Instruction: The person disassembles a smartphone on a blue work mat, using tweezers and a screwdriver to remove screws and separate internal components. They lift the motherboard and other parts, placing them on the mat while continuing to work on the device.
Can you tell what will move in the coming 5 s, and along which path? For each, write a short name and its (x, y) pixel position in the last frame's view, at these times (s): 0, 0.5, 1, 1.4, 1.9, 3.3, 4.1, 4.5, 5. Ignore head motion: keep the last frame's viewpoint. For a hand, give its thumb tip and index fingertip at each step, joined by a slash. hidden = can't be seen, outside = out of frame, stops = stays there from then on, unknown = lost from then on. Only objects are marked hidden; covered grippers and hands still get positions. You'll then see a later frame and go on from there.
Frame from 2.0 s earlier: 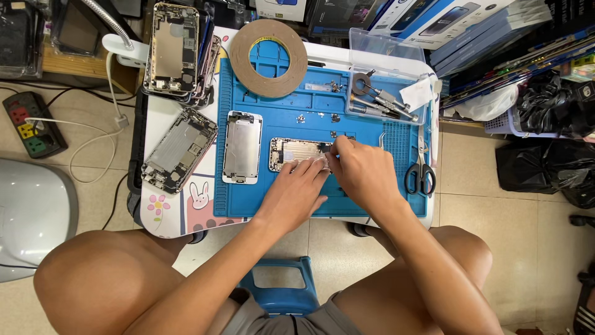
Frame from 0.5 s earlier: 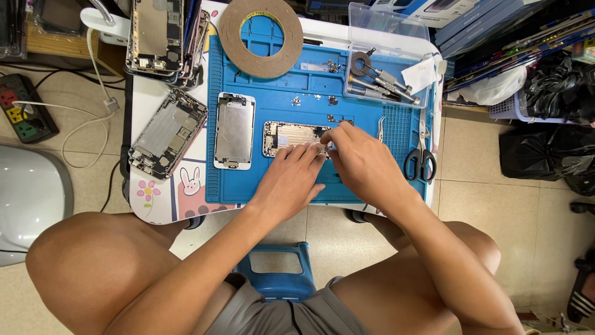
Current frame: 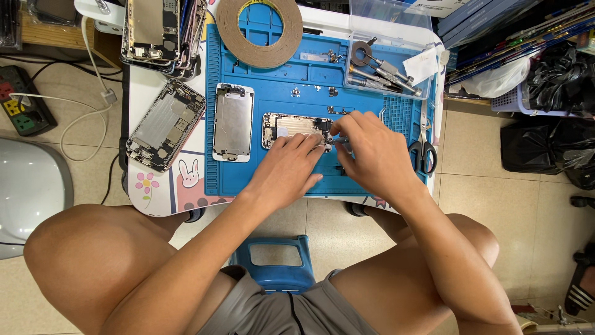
blue precision screwdriver: (338, 140) (337, 141) (332, 141) (325, 142) (331, 141) (331, 133) (398, 125) (436, 105) (419, 117)
left hand: (320, 177)/(323, 151) (319, 176)/(322, 151) (318, 176)/(321, 150) (318, 176)/(320, 151) (319, 175)/(320, 151) (316, 172)/(320, 149) (324, 149)/(324, 147) stops
right hand: (339, 145)/(336, 134) (336, 140)/(335, 126) (337, 144)/(331, 134) (328, 141)/(325, 138) (333, 143)/(330, 137) (330, 136)/(332, 131) (384, 119)/(389, 117) (425, 110)/(434, 102) (403, 120)/(409, 110)

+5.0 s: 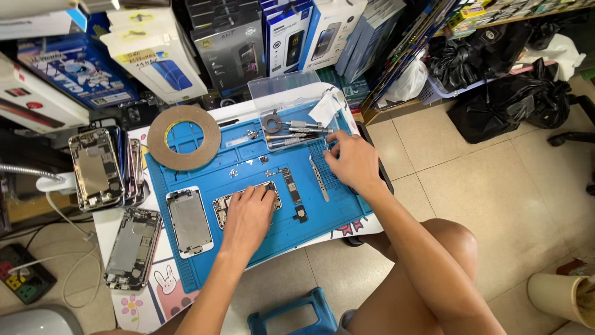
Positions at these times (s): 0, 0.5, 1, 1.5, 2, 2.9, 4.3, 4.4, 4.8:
blue precision screwdriver: (333, 146) (326, 156) stops
silver precision screwdriver: (299, 125) (299, 125) (299, 125) (302, 123) (312, 119) (276, 189) (264, 195) stops
left hand: (274, 202)/(272, 202) (273, 209)/(272, 208) (282, 217)/(278, 205) (286, 224)/(277, 206) (288, 232)/(278, 209) (286, 235)/(276, 208) (282, 236)/(275, 209) stops
right hand: (327, 155)/(330, 144) (328, 140)/(332, 134) (313, 119)/(313, 121) (307, 131)/(309, 123) (304, 124)/(305, 115) (272, 190)/(275, 192) (265, 192)/(268, 189) (267, 190)/(267, 188) (270, 194)/(267, 191)

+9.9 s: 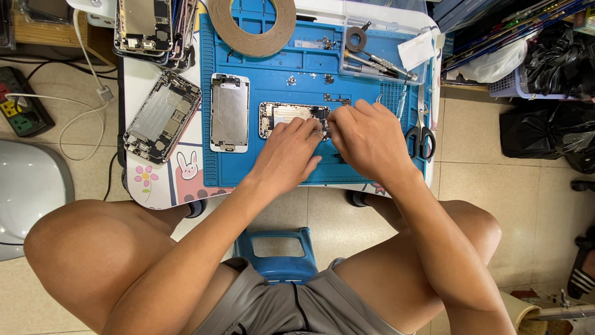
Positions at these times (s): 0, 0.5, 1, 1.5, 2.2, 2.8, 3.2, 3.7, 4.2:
silver precision screwdriver: (329, 127) (332, 126) (328, 127) (331, 126) (331, 128) (332, 130) (367, 99) (396, 50) (386, 59)
right hand: (331, 122)/(337, 123) (337, 126)/(334, 121) (334, 131)/(329, 121) (335, 127)/(332, 119) (337, 131)/(332, 121) (337, 131)/(334, 123) (382, 96)/(375, 92) (408, 56)/(406, 44) (403, 69)/(399, 61)

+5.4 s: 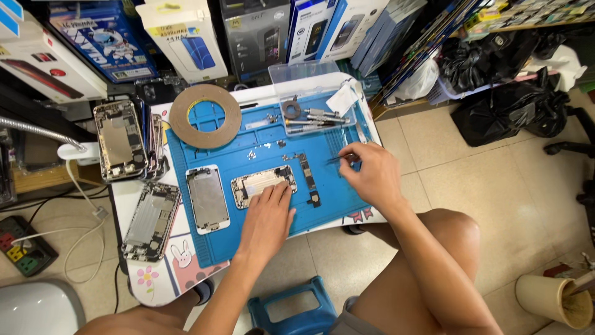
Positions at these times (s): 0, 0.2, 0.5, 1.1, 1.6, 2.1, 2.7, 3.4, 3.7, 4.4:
curved metal tweezers: (342, 157) (341, 154) (321, 150) (291, 179) (280, 183) (276, 185) (277, 184) (278, 182) (271, 184) (312, 176)
left hand: (294, 210)/(291, 192) (292, 210)/(291, 194) (289, 207)/(289, 193) (289, 203)/(289, 191) (286, 204)/(289, 191) (285, 204)/(288, 189) (282, 205)/(287, 187) (282, 206)/(287, 190) (280, 204)/(286, 187) (294, 205)/(290, 188)
right hand: (344, 162)/(343, 158) (328, 158)/(327, 155) (317, 158)/(312, 158) (298, 186)/(295, 185) (295, 186)/(293, 184) (293, 187)/(289, 184) (296, 185)/(289, 184) (296, 185)/(290, 185) (292, 186)/(289, 184) (314, 178)/(310, 173)

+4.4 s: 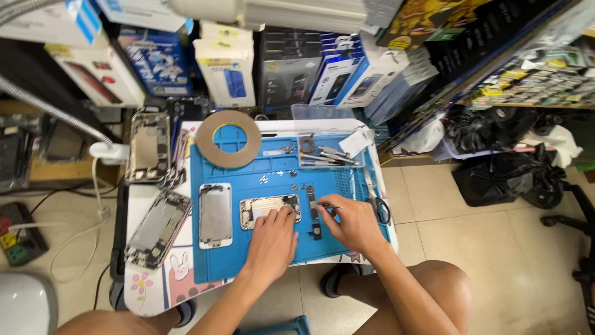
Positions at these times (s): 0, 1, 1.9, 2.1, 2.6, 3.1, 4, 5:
open gold phone housing: (270, 211) (270, 211) (270, 211) (270, 211) (267, 209) (271, 210) (273, 211) (281, 216)
curved metal tweezers: (326, 207) (346, 208) (316, 211) (306, 206) (318, 208) (337, 208) (325, 206) (315, 210)
left hand: (297, 234)/(296, 216) (297, 237)/(292, 219) (299, 243)/(296, 223) (300, 240)/(299, 221) (300, 225)/(296, 219) (288, 224)/(286, 200) (293, 225)/(296, 199) (286, 213)/(285, 191)
right hand: (321, 210)/(318, 205) (336, 211)/(337, 209) (311, 212)/(309, 214) (302, 210)/(302, 209) (312, 210)/(320, 215) (329, 211)/(328, 215) (324, 202)/(315, 199) (301, 209)/(299, 201)

